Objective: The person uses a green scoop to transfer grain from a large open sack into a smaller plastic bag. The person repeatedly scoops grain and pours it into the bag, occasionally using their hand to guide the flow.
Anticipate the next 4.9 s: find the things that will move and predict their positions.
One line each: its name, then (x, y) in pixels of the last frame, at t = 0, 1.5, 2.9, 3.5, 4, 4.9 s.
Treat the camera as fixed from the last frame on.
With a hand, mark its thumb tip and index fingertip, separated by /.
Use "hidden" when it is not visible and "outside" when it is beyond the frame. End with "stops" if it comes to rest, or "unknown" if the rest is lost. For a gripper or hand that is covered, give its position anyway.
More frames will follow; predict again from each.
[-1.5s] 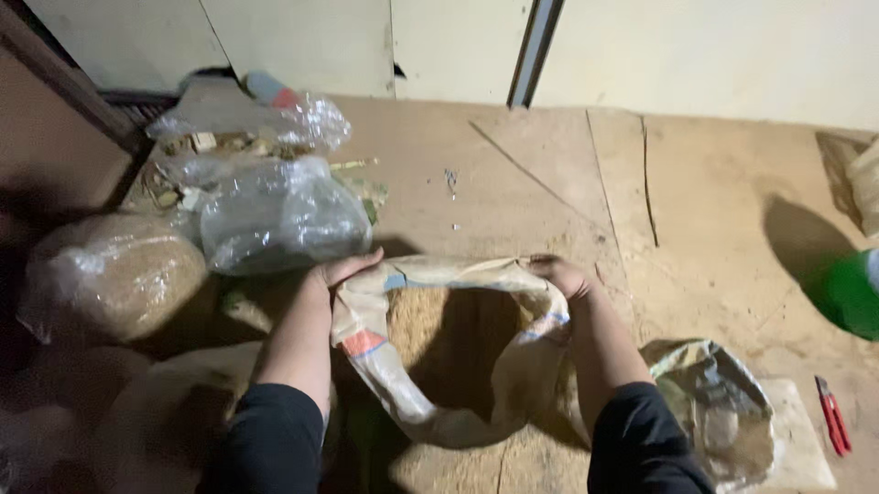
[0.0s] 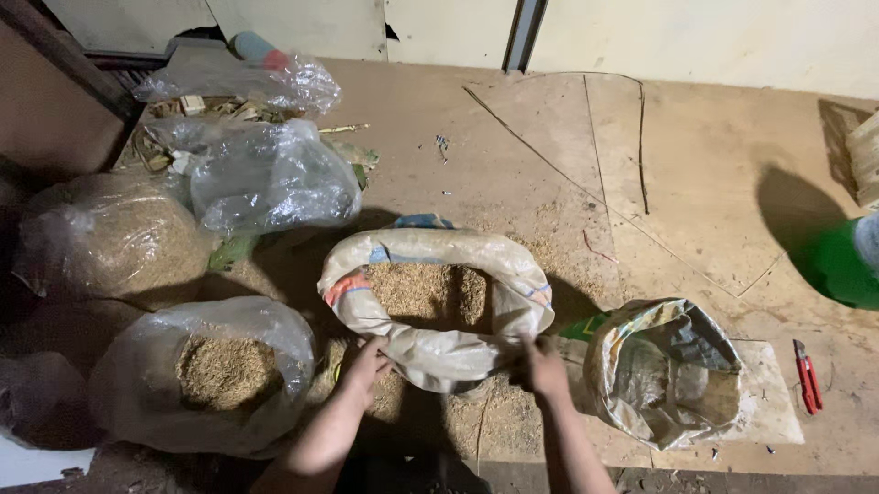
large woven grain sack: (435, 307) (428, 310) (418, 306) (424, 294) stops
left hand: (381, 336)/(381, 337) (361, 229)/(367, 242) (344, 342)/(307, 265) (131, 489)/(185, 393) (260, 481)/(279, 469) (320, 471)/(328, 473)
right hand: (530, 353)/(532, 348) (491, 237)/(478, 229) (437, 337)/(469, 259) (304, 428)/(330, 370) (323, 424)/(348, 410) (361, 448)/(375, 440)

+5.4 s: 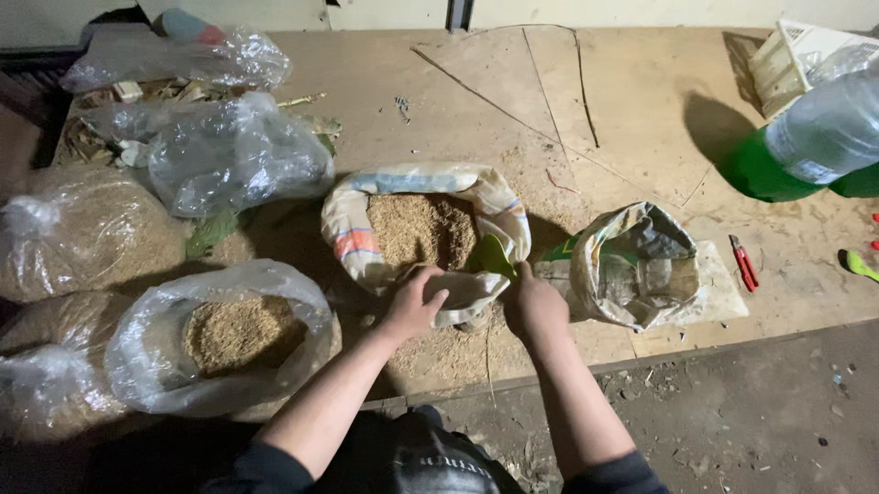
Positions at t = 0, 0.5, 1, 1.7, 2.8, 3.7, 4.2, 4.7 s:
green plastic scoop: (496, 259) (483, 230) (462, 239) (433, 252) (247, 315) (427, 282) (472, 249) (442, 228)
left hand: (445, 294)/(444, 276) (447, 314)/(439, 307) (463, 309)/(453, 289) (400, 259)/(377, 230) (110, 347)/(118, 342) (268, 326)/(277, 317) (408, 261)/(406, 235) (400, 253)/(390, 217)
right hand: (514, 284)/(523, 272) (487, 238)/(499, 233) (457, 241)/(461, 249) (451, 259)/(446, 250) (274, 316)/(264, 309) (434, 313)/(443, 306) (483, 256)/(492, 264) (449, 247)/(450, 235)

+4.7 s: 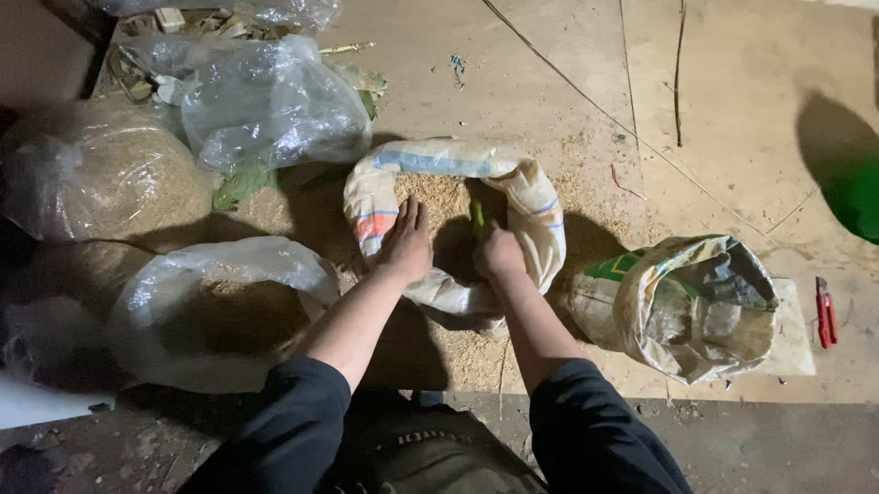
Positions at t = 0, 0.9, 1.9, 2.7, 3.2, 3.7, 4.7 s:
green plastic scoop: (477, 218) (453, 229) (231, 301) (364, 246) (465, 264) hidden hidden
left hand: (426, 242)/(421, 201) (424, 227)/(415, 191) (138, 312)/(142, 283) (200, 306)/(213, 272) (329, 282)/(339, 253) (412, 231)/(413, 196) (416, 242)/(416, 206)
right hand: (480, 242)/(483, 227) (459, 242)/(467, 233) (264, 309)/(265, 300) (380, 281)/(387, 262) (484, 271)/(490, 271) (447, 274)/(451, 269) (448, 258)/(460, 266)

